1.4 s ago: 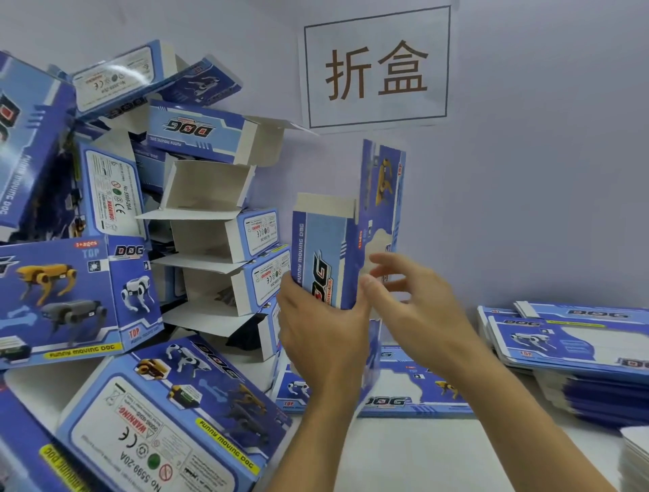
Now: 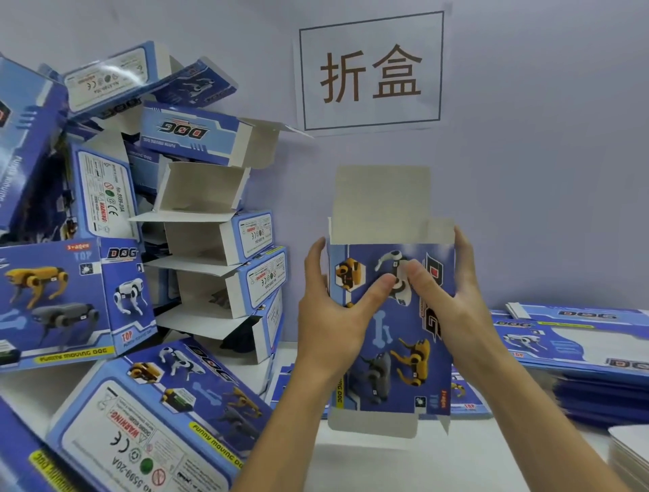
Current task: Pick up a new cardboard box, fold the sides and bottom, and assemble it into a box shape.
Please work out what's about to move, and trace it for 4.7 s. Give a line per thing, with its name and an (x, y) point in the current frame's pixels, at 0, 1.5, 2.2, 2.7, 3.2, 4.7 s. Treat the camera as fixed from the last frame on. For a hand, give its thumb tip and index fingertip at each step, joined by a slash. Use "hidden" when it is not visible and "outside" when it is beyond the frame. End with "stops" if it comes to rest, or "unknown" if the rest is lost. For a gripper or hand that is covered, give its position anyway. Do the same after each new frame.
blue robot dog toy box: (390, 325) (387, 336) (392, 338) (383, 341) (379, 334) (451, 422)
left hand: (392, 280)/(339, 228) (336, 247)/(348, 251) (335, 259)/(329, 224) (332, 254)/(338, 229) (313, 257)/(331, 260) (358, 306)/(365, 315)
right hand: (407, 260)/(448, 208) (396, 271)/(402, 235) (430, 266)/(421, 225) (419, 270)/(413, 237) (431, 268)/(399, 257) unknown

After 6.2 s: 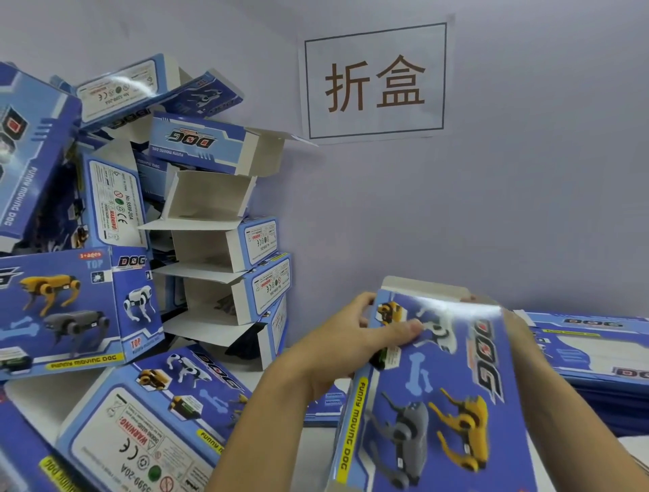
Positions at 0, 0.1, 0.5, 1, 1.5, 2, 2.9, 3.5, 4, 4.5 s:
blue robot dog toy box: (438, 396) (424, 364) (409, 323) (392, 331) (385, 334) (382, 339) (378, 343) (373, 349) stops
left hand: (420, 317)/(412, 298) (393, 294)/(384, 277) (385, 258)/(362, 225) (380, 279)/(353, 247) (326, 260)/(337, 254) (328, 256)/(328, 215) (325, 249)/(335, 250) (354, 260)/(347, 257) (363, 255)/(359, 254) (362, 261)/(360, 258)

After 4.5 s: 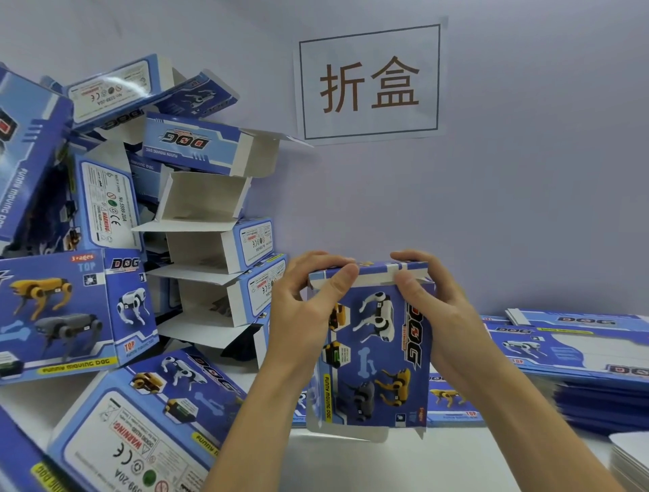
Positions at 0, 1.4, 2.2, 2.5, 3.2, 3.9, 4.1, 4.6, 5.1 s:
left hand: (357, 262)/(355, 259) (367, 273)/(376, 265) (353, 278)/(350, 255) (359, 283)/(359, 266) (328, 257)/(351, 251) (327, 269)/(339, 256) (332, 262)/(340, 258) (349, 274)/(352, 265) (360, 278)/(361, 275)
right hand: (402, 275)/(394, 260) (416, 275)/(411, 278) (402, 282)/(398, 263) (406, 283)/(399, 260) (405, 268)/(398, 247) (420, 264)/(399, 258) (410, 271)/(395, 251) (396, 279)/(387, 258) (390, 283)/(380, 279)

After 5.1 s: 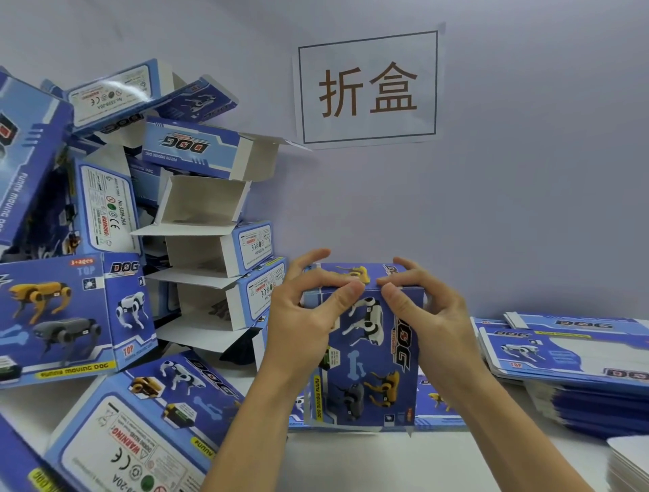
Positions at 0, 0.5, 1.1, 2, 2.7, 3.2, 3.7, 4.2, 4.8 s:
blue robot dog toy box: (365, 350) (372, 350) (342, 271) (363, 355) (370, 376) (380, 391) (385, 393) (374, 396) (373, 386)
left hand: (358, 282)/(359, 280) (358, 291)/(348, 253) (279, 277)/(271, 282) (345, 288)/(326, 257) (358, 284)/(349, 273) (330, 298)/(344, 303) (352, 310)/(351, 307) (331, 308)/(334, 289) (307, 292)/(335, 302)
right hand: (388, 288)/(378, 283) (383, 281)/(410, 243) (351, 310)/(358, 329) (400, 332)/(394, 296) (392, 298)/(389, 267) (411, 281)/(374, 288) (399, 305)/(402, 283) (393, 316)/(384, 288) (426, 302)/(399, 306)

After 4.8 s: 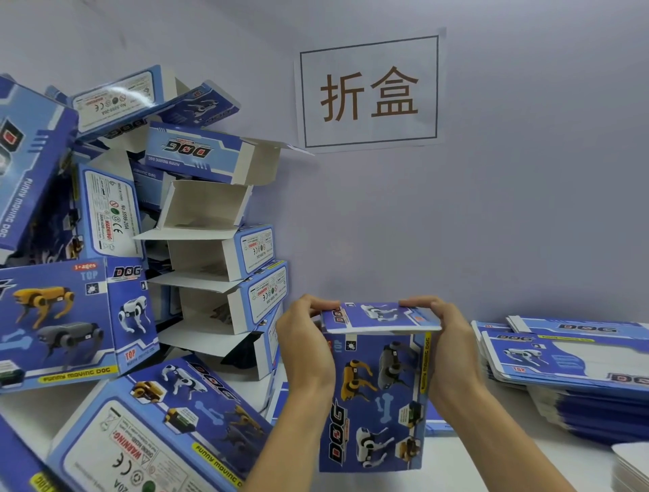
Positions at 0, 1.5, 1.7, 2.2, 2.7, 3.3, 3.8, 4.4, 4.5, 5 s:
blue robot dog toy box: (375, 391) (415, 424) (414, 435) (412, 440) (408, 440) (414, 440) (403, 390) (433, 336) (431, 335) (410, 343)
left hand: (309, 296)/(336, 307) (350, 331)/(363, 340) (358, 314)/(358, 313) (369, 307)/(372, 289) (367, 310)/(374, 299) (368, 308)/(370, 295) (379, 295)/(405, 317) (373, 328)/(368, 319) (373, 328)/(371, 322) (354, 320)/(353, 306)
right hand: (427, 306)/(401, 310) (402, 318)/(392, 322) (406, 318)/(400, 318) (397, 304)/(390, 293) (396, 312)/(393, 305) (400, 313)/(396, 304) (483, 292)/(489, 275) (532, 316)/(526, 305) (531, 320)/(531, 315) (493, 367)/(477, 365)

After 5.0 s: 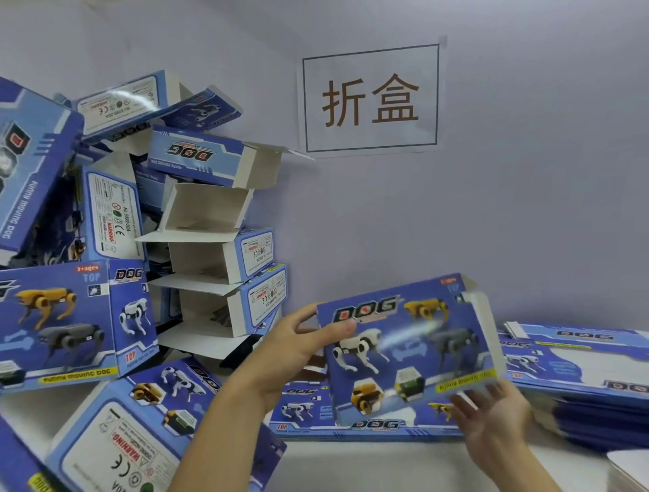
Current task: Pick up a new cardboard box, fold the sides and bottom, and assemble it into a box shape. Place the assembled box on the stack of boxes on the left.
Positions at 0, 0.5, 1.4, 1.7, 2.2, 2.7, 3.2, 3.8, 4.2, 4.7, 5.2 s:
blue robot dog toy box: (408, 348) (221, 191) hidden hidden hidden hidden hidden hidden hidden hidden hidden
blue robot dog toy box: (371, 418) (371, 418) (371, 418) (371, 418) (377, 406) (367, 368) (411, 330) (408, 311) (402, 316) (421, 311) (353, 282)
left hand: (353, 325)/(351, 310) (233, 250)/(214, 233) (368, 113)/(358, 122) (391, 370)/(372, 344) (376, 433)/(370, 410) (366, 370)/(365, 368) (414, 376)/(418, 371) (336, 301)/(332, 288) (348, 297)/(353, 287) (395, 300)/(391, 291) (340, 286)/(343, 278)
right hand: (491, 372)/(474, 370) (461, 366)/(431, 365) (432, 373)/(414, 383) (432, 403)/(416, 389) (417, 412)/(405, 383) (450, 375)/(439, 364) (412, 349)/(406, 362) (435, 315)/(438, 289) (446, 295)/(428, 283) (464, 293)/(436, 284) (395, 294)/(393, 272)

